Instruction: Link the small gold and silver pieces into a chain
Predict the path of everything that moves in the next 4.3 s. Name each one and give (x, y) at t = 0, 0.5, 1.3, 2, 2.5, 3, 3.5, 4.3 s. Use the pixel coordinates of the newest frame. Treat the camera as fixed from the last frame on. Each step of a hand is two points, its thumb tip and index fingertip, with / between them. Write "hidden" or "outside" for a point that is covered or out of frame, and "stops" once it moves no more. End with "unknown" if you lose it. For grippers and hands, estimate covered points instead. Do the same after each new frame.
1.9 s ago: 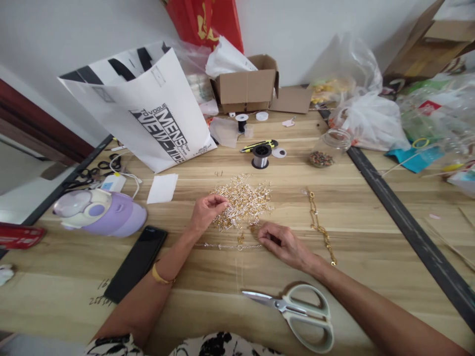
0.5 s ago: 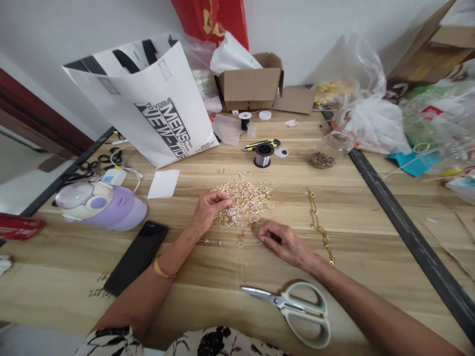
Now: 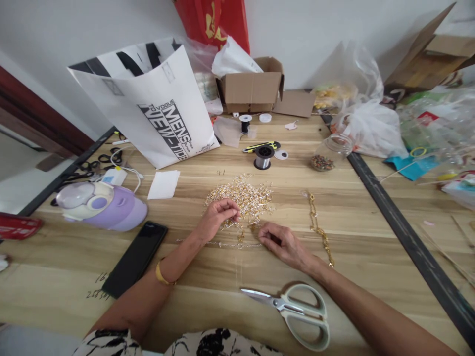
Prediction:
left hand: (239, 212)/(240, 212) (241, 208)/(242, 209) (239, 221)/(239, 222) (237, 224)/(239, 228) (236, 220)/(237, 222) (250, 216)/(252, 218) (252, 212)/(251, 213) (255, 213)/(252, 217)

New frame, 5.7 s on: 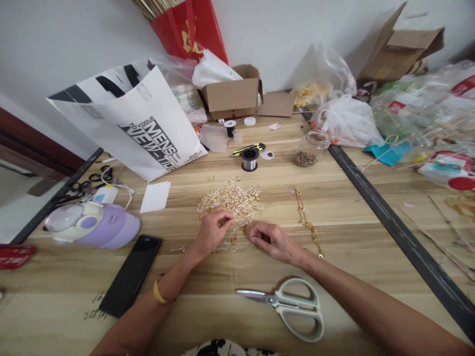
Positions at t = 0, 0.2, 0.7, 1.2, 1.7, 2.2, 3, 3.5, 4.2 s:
short gold and silver chain: (240, 232) (241, 233) (242, 233) (247, 239) stops
small metal link: (235, 219) (240, 224) (239, 223) (245, 231) (247, 232) (248, 232) (249, 233) stops
left hand: (236, 220)/(236, 222) (239, 224)/(242, 227) (239, 223)/(239, 226) (246, 232)/(246, 233) (247, 233)/(248, 235) (247, 234)/(248, 236) stops

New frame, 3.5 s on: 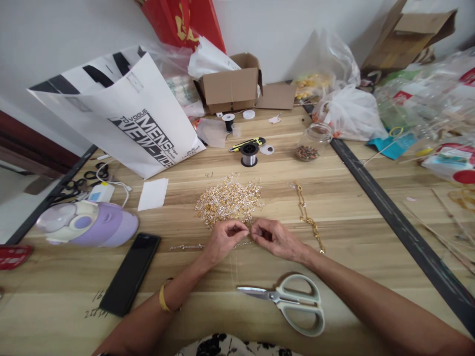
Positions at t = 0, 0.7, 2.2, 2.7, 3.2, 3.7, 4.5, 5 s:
left hand: (249, 233)/(248, 234) (250, 233)/(249, 236) (242, 220)/(244, 222) (240, 214)/(244, 216) (246, 212)/(246, 216) (240, 212)/(241, 214) (239, 214)/(240, 212) (241, 219)/(240, 216)

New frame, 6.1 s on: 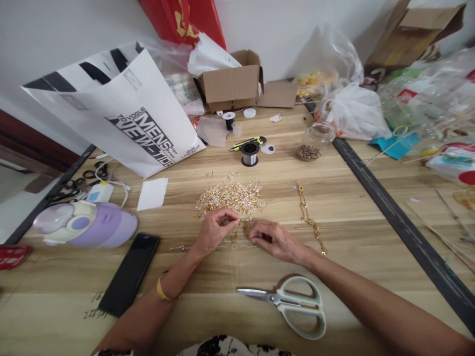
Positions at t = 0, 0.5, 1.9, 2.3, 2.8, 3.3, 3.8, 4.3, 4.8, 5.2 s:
short gold and silver chain: (242, 232) (243, 233) (249, 237) stops
small metal link: (240, 220) (242, 222) (248, 230) (248, 230) (248, 228) (248, 228) (250, 230) (247, 227) (249, 229) (251, 230)
left hand: (240, 222)/(239, 221) (244, 224)/(241, 223) (250, 231)/(249, 231) (248, 231)/(249, 232) (248, 228)/(247, 228) (249, 229)/(248, 229) (249, 231)/(249, 232) (248, 228)/(246, 229) (251, 230)/(250, 231) (252, 232)/(251, 234)

